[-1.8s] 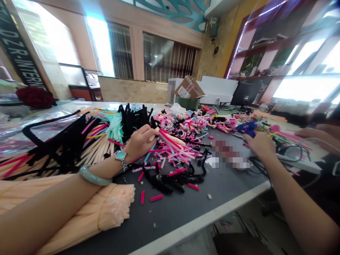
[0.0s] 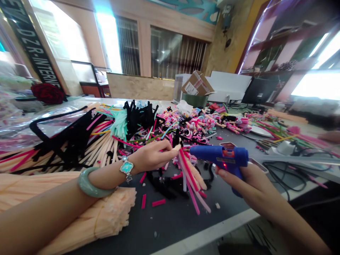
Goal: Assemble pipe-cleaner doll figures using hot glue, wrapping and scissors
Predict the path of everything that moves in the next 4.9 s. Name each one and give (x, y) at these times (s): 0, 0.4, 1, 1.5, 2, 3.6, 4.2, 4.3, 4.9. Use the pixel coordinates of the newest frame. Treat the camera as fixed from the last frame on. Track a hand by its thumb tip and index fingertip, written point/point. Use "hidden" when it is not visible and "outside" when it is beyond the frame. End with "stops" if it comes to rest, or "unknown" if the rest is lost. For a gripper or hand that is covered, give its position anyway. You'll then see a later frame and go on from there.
blue hot glue gun: (225, 157) (224, 156) (225, 156) (225, 160) (228, 162) hidden (271, 135) (277, 126) (252, 130)
right hand: (218, 170)/(222, 181) (216, 170)/(231, 183) (218, 170)/(236, 184) (219, 173)/(231, 185) (221, 176)/(229, 184) unknown

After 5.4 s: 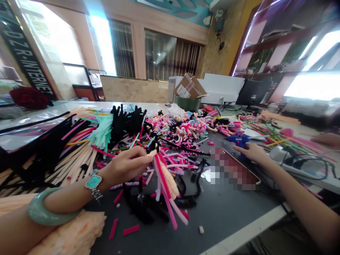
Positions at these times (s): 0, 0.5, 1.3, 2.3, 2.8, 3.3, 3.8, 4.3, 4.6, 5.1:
pink and peach pipe-cleaner doll: (163, 176) (161, 168) (161, 152) (158, 148) (156, 144) (156, 149) (159, 166) (160, 169) (161, 169) (161, 172)
light pink pipe-cleaner piece: hidden hidden hidden hidden hidden hidden (173, 148) (169, 161) (169, 163) (168, 167)
left hand: (149, 162)/(154, 160) (147, 156)/(150, 154) (145, 149)/(142, 145) (145, 147)/(143, 142) (143, 145)/(140, 140) (138, 146)/(140, 144) (144, 156)/(148, 157) (146, 159)/(150, 158) (147, 160)/(151, 157) (147, 163)/(152, 161)
right hand: (233, 146)/(242, 153) (233, 147)/(244, 155) (249, 159)/(256, 160) (225, 198)/(219, 192) (203, 189)/(196, 183) (181, 165)/(179, 170) (188, 158)/(186, 158) (181, 168)/(178, 169) (179, 171)/(174, 167) (179, 179)/(166, 166)

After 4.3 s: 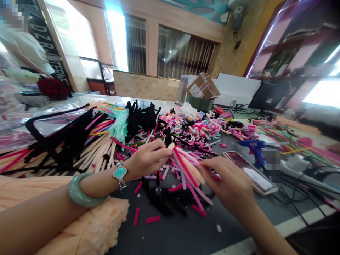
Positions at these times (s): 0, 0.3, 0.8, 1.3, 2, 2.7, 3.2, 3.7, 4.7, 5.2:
pink and peach pipe-cleaner doll: (183, 165) (183, 166) (183, 169) (183, 169) (183, 172) (183, 174) stops
left hand: (169, 154)/(173, 154) (169, 155)/(174, 153) (169, 158)/(174, 157) (167, 158)/(173, 161) (168, 160)/(172, 164) (169, 163)/(174, 165) (169, 165)/(174, 167) (170, 166)/(172, 169) stops
right hand: (203, 167)/(201, 167) (201, 169)/(196, 165) (201, 177)/(187, 163) (199, 179)/(185, 166) (194, 184)/(185, 172) (197, 186)/(185, 174) (199, 189)/(185, 171) (200, 189)/(185, 173) (201, 190)/(185, 174) (199, 188)/(185, 171)

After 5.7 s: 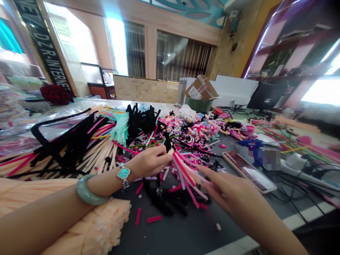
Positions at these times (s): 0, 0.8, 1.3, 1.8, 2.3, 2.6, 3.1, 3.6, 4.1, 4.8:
pink and peach pipe-cleaner doll: (182, 168) (179, 156) (178, 155) (182, 173) (183, 181) stops
light pink pipe-cleaner piece: (194, 172) (204, 157) (202, 152) (214, 206) (214, 229) (212, 227) (211, 227) (205, 211) (201, 201) (201, 194)
left hand: (168, 159)/(173, 158) (161, 149)/(164, 149) (161, 147)/(164, 148) (167, 156)/(171, 158) (168, 166)/(176, 166) (168, 166)/(175, 167) (168, 168)/(171, 170) (167, 166)/(169, 167) (168, 167)/(172, 169) (169, 168)/(170, 171)
right hand: (206, 183)/(197, 170) (227, 178)/(220, 177) (218, 179)/(212, 178) (219, 175)/(214, 174) (190, 169)/(187, 170) (183, 175)/(184, 174) (185, 175)/(185, 179) (186, 174)/(186, 180) (186, 172)/(186, 178) (191, 168)/(189, 174)

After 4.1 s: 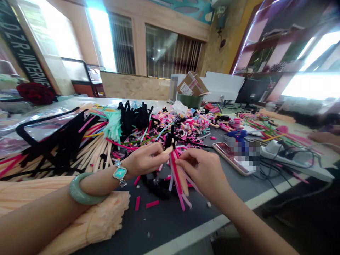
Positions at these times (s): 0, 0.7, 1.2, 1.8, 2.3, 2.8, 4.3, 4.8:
pink and peach pipe-cleaner doll: (177, 169) (178, 168) (179, 164) (179, 162) (177, 156) (177, 148) (172, 136) (168, 128)
light pink pipe-cleaner piece: (192, 183) (192, 177) (192, 187) hidden hidden (195, 143) hidden hidden
left hand: (162, 158)/(167, 159) (163, 157)/(165, 160) (165, 158)/(168, 158) (168, 160)/(168, 162) (166, 157)/(170, 156) (160, 146)/(162, 147) (161, 144)/(157, 141) (162, 142)/(155, 139)
right hand: (179, 160)/(179, 165) (183, 156)/(182, 161) (176, 163)/(179, 156) (178, 160)/(181, 162) (177, 159)/(179, 158) (223, 159)/(222, 164) unknown

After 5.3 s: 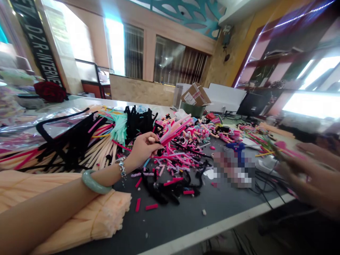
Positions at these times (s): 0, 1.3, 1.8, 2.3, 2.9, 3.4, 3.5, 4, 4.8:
pink and peach pipe-cleaner doll: (169, 135) (170, 136) (172, 136) (174, 139) (176, 141) (175, 141) (175, 141) (175, 141) (176, 145)
metal scissors: (283, 163) (182, 163) (182, 164) (184, 166) (186, 169) stops
left hand: (164, 147)/(158, 143) (159, 147)/(158, 145) (159, 148)/(159, 150) (158, 149)/(160, 153) (160, 151)/(162, 155) (159, 151)/(162, 154) (159, 150)/(162, 154) (161, 152)/(162, 156) (163, 156)/(162, 159)
right hand: (265, 173)/(264, 169) (178, 167)/(185, 166) (177, 168)/(186, 172) (179, 169)/(191, 178) (182, 172)/(193, 182) stops

